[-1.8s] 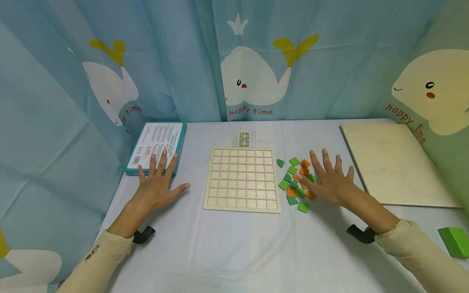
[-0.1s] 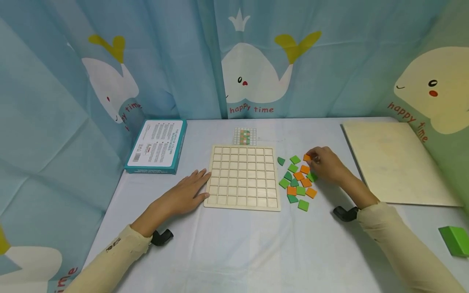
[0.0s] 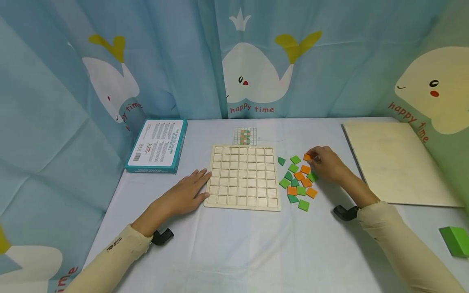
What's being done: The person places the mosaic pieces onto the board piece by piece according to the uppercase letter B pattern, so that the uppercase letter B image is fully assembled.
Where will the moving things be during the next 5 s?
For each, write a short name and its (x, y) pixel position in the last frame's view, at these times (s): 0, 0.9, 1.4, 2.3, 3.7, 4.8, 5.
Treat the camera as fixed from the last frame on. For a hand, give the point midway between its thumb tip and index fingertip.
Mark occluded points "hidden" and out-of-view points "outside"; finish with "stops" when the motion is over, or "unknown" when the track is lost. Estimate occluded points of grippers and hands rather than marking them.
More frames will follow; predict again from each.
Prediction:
orange square tile: (308, 157) (274, 150) (246, 155) (234, 157) stops
light green square tile: (295, 160) (295, 160) (295, 160) (295, 160) (294, 157) (257, 156) (247, 157)
right hand: (318, 158) (285, 149) (256, 155) (243, 158) (305, 157) (267, 156) (257, 159)

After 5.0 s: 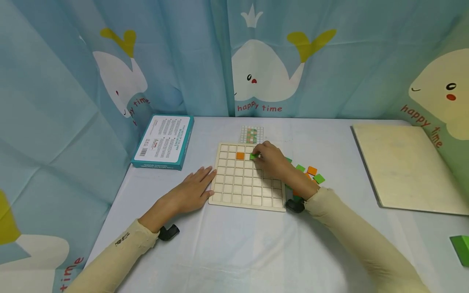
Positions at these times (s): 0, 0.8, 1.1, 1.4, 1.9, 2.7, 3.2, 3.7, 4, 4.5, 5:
dark green quarter-circle tile: (289, 160) (289, 160) (289, 160) (289, 160) (290, 156) (295, 154) (270, 152) (258, 156) stops
right hand: (264, 158) (263, 158) (287, 154) (297, 160) (302, 156) (304, 154) (279, 154) (265, 159) (264, 159) (288, 151) (326, 170)

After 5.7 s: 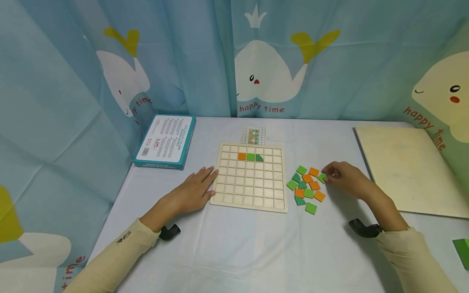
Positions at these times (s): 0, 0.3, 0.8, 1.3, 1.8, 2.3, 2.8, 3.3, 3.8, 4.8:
light green square tile: (322, 177) (322, 177) (323, 172) (297, 159) (249, 161) (241, 164) stops
orange square tile: (314, 172) (314, 172) (314, 172) (314, 172) (314, 172) (314, 172) (313, 171) (313, 171) (313, 168) (281, 164)
right hand: (333, 177) (333, 176) (334, 173) (307, 160) (259, 162) (250, 167) (274, 160) (322, 172) (323, 170) (291, 165)

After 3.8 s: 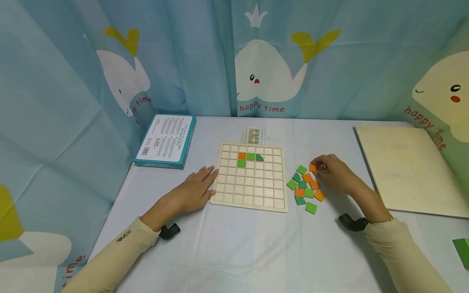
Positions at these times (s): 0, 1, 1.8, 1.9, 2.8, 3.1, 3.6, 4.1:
orange square tile: (313, 168) (282, 164) (259, 165) stops
orange square tile: (308, 177) (308, 177) (308, 177) (308, 177) (308, 178) (307, 175) (310, 167) (295, 155)
right hand: (323, 169) (291, 164) (269, 169) (271, 168) (317, 173) (319, 176) (322, 168) (306, 156)

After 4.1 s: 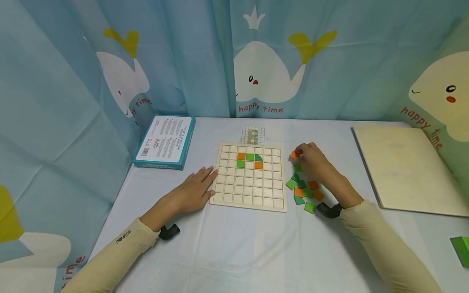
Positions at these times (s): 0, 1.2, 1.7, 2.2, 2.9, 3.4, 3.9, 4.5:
orange square tile: (294, 155) (240, 172) stops
light green square tile: (298, 168) (298, 168) (298, 168) (298, 164) (275, 164) (251, 171) stops
right hand: (304, 156) (256, 173) (301, 162) (306, 165) (285, 165) (260, 174) (261, 174) (299, 176)

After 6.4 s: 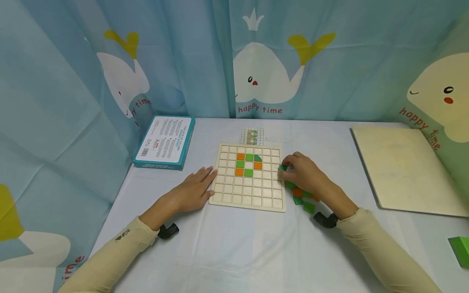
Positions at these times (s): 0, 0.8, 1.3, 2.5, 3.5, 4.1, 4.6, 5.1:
dark green quarter-circle tile: (283, 168) (258, 172) stops
light green square tile: hidden hidden hidden (306, 192) (282, 171) (240, 179) stops
right hand: (290, 171) (267, 177) (276, 173) (315, 195) (293, 173) (250, 182) (248, 185) (287, 173)

